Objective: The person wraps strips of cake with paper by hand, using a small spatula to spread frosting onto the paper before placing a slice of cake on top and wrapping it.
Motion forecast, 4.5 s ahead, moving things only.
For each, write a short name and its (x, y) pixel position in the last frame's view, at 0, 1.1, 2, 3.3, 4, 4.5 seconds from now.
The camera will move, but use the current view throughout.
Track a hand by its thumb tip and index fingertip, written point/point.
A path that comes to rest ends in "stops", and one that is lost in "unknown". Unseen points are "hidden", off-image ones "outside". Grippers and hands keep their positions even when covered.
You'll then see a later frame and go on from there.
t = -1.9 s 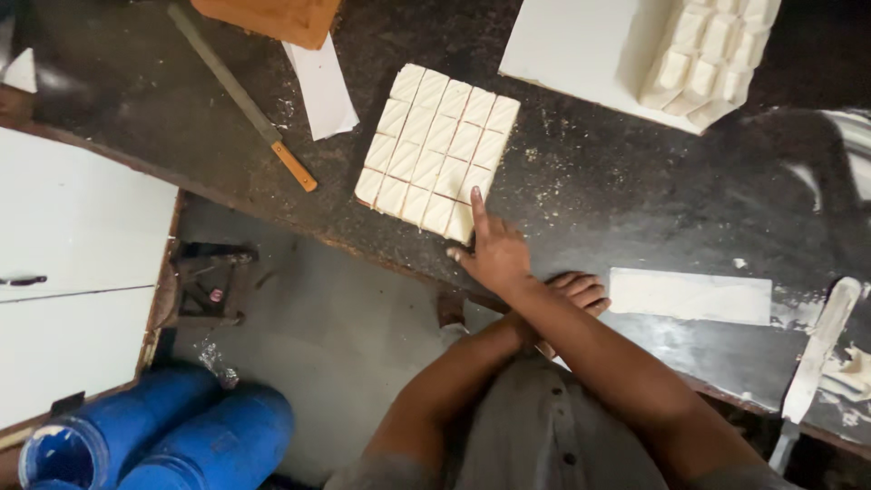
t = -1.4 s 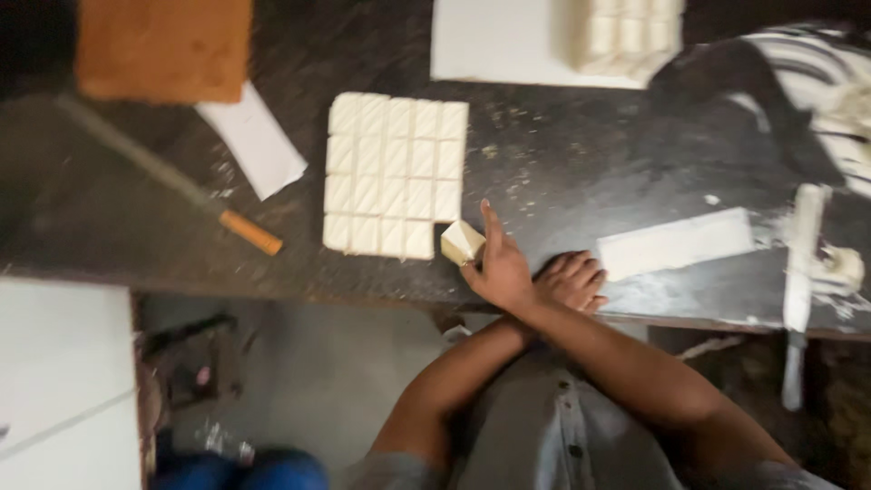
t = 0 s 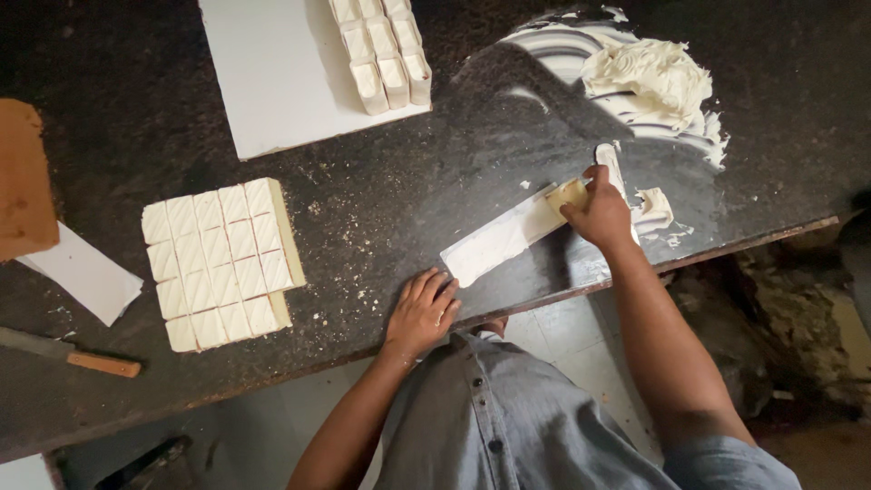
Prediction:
white paper strip: (506, 234) (498, 240) (479, 249) (482, 248) (444, 270) (411, 290)
frosted cake slice: (568, 199) (542, 215) (499, 241) (499, 240) (446, 271) (411, 290)
left hand: (456, 303)/(454, 281) (457, 305)/(455, 282) (456, 306)/(455, 282) (458, 308)/(453, 279) (421, 281)/(416, 268) (415, 286)/(385, 274)
right hand: (566, 207)/(591, 172) (541, 226)/(560, 213) (489, 261)/(520, 222) (505, 250)/(527, 229) (459, 287)/(472, 256) (420, 309)/(439, 245)

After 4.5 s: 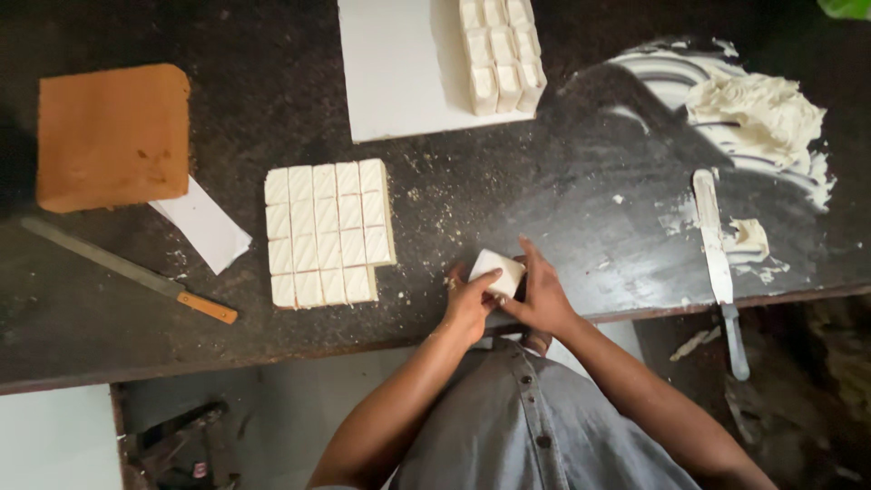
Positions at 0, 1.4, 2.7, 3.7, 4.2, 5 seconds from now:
white paper strip: (497, 274) (447, 77) stops
frosted cake slice: (497, 274) (447, 69) stops
white paper strip: (204, 225) (204, 225) (212, 206) (214, 208) (180, 214) (398, 222)
left hand: (498, 271)/(464, 258) (469, 126)/(444, 114) (244, 227)/(237, 229) (222, 207)/(225, 212) (170, 198)/(160, 193) (335, 214)/(342, 204)
right hand: (502, 293)/(529, 235) (533, 185)/(552, 139) (318, 253)/(301, 204) (324, 238)/(311, 190) (302, 241)/(288, 190) (593, 276)/(607, 249)

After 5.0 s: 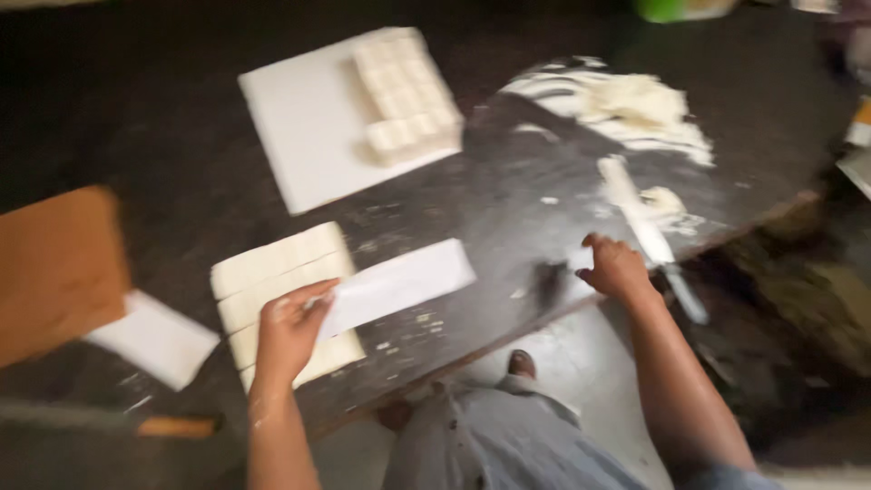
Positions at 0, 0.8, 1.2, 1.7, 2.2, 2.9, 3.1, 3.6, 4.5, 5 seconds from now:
white paper strip: (397, 284) (505, 229) (480, 250) (414, 281) (475, 252) (529, 247) (536, 247) (532, 249) (531, 251) (531, 241)
frosting spatula: (651, 238) (708, 233) (500, 325) (595, 209) (645, 312) (664, 239) (695, 241) (686, 253) (616, 225) (511, 300)
left hand: (333, 295)/(337, 283) (443, 265)/(439, 253) (415, 291)/(409, 279) (359, 335)/(353, 323) (417, 289)/(413, 276) (487, 284)/(464, 258) (491, 282)/(481, 255) (496, 289)/(488, 271) (505, 299)/(492, 276) (484, 309)/(487, 295)
right hand: (580, 281)/(584, 253) (701, 270)/(716, 242) (549, 335)/(530, 304) (608, 246)/(611, 232) (674, 343)/(647, 307) (677, 251)/(665, 228) (704, 267)/(691, 232) (716, 289)/(702, 268) (614, 256)/(609, 233) (531, 340)/(524, 309)

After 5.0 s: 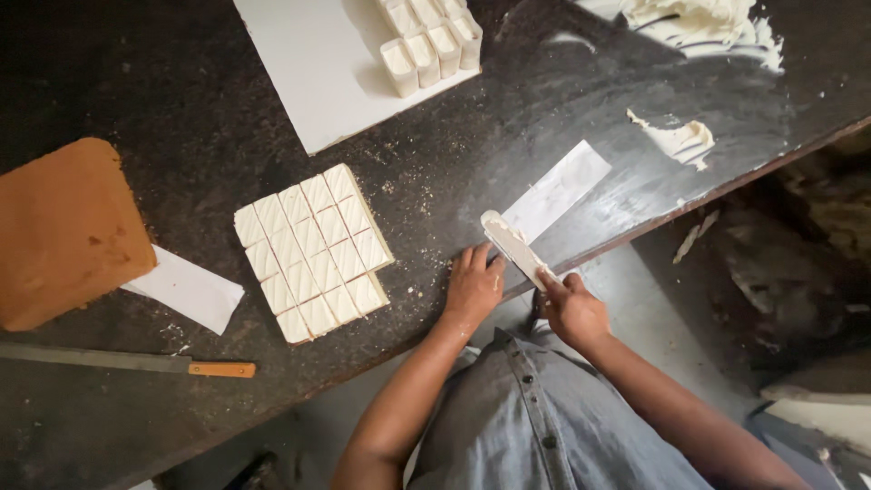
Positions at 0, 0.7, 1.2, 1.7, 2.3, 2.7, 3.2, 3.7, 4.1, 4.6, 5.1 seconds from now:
white paper strip: (548, 199) (546, 203) (547, 201) (547, 201) (547, 201) (547, 201) (547, 201) (549, 195) (543, 203) (535, 207) (532, 211)
frosted cake slice: (373, 249) (373, 249) (373, 249) (368, 255) (457, 230) (605, 156) (603, 150) (600, 150) (585, 162) (574, 171) (558, 187)
frosting spatula: (527, 261) (574, 205) (643, 143) (672, 171) stops
left hand: (499, 271)/(501, 256) (505, 273)/(499, 265) (497, 286)/(491, 287) (446, 332)/(436, 338) (455, 306)/(448, 305) (479, 230)/(457, 232) (483, 230)/(455, 228) (484, 229)/(456, 228) stops
right hand: (547, 301)/(540, 270) (595, 242)/(585, 218) (645, 170)/(659, 153) (398, 286)/(381, 223) (475, 232)/(491, 180) (602, 168)/(641, 114) (603, 151)/(636, 113) (602, 152)/(611, 131) (581, 180)/(599, 150) (570, 192)/(592, 162) (565, 192)/(580, 168)

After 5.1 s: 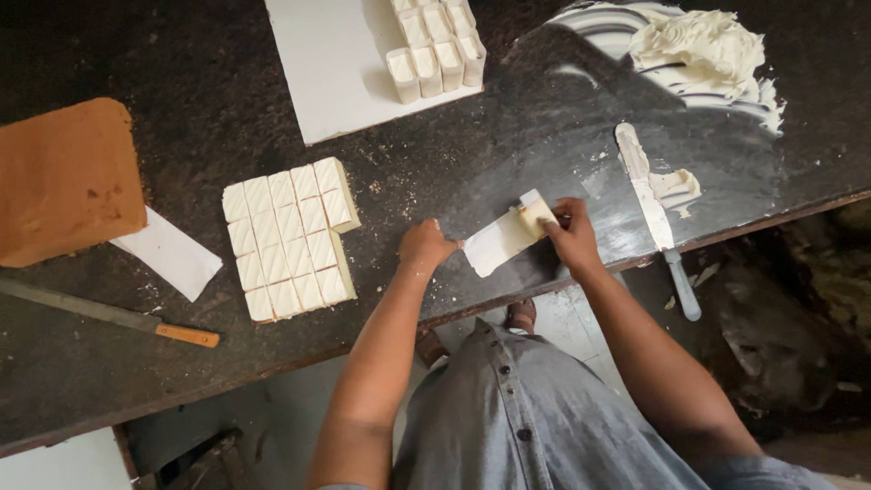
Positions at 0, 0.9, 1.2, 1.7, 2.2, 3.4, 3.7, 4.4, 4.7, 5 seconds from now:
white paper strip: (506, 235) (496, 237) (496, 238) (485, 248) (463, 259) (387, 57) (386, 29) stops
frosted cake slice: (536, 216) (509, 226) (510, 228) (492, 245) (464, 258) (387, 54) (386, 25) stops
white paper strip: (170, 253) (170, 253) (170, 253) (170, 253) (170, 253) (170, 253) (170, 253) (170, 253) (185, 233) (184, 244)
left hand: (463, 246)/(435, 234) (461, 245)/(435, 233) (461, 245)/(436, 234) (452, 247)/(442, 241) (441, 265)/(414, 250) (372, 15)/(382, 51) (383, 52)/(367, 53) (223, 272)/(197, 258) (232, 271)/(226, 264) (213, 251)/(212, 255)
right hand: (542, 222)/(562, 201) (499, 245)/(535, 198) (514, 245)/(533, 222) (493, 264)/(514, 228) (466, 289)/(477, 223) (469, 227)/(485, 188) (474, 215)/(489, 180) (357, 224)/(342, 184) (334, 204)/(331, 170) (329, 213)/(326, 179)

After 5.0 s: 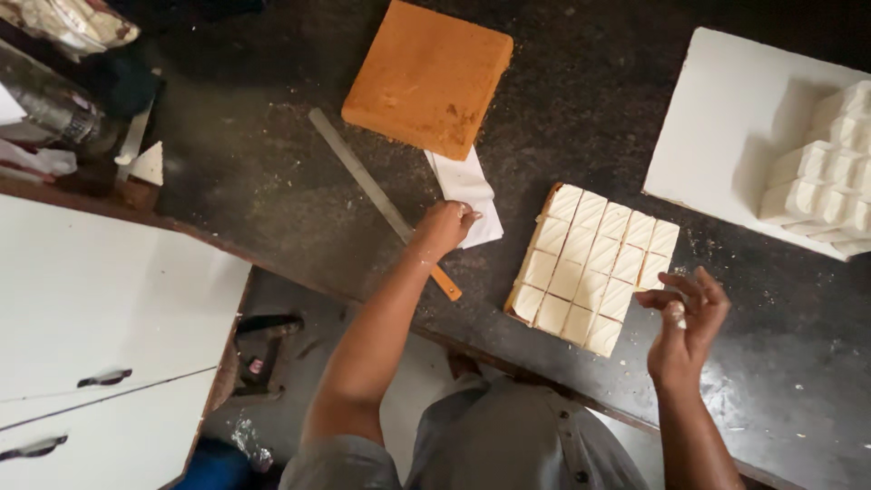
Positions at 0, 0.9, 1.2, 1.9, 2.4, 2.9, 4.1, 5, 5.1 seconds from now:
white paper strip: (464, 195) (551, 172) (692, 373) (814, 384) (857, 383) (805, 346) (791, 386) (807, 398) (811, 396)
frosting spatula: outside outside outside outside (756, 426) outside outside (850, 446) (806, 437)
left hand: (477, 216)/(469, 217) (553, 260)/(568, 249) (676, 322)/(720, 326) (742, 354)/(746, 341) (772, 363)/(772, 349) (708, 333)/(709, 321) (719, 372)/(720, 354) (729, 403)/(731, 366) (732, 404)/(733, 366)
right hand: (674, 301)/(700, 272) (595, 324)/(652, 266) (670, 418)/(660, 398) outside (750, 475)/(766, 444) (841, 475)/(840, 474) outside (819, 483)/(831, 458) (801, 471)/(810, 454)

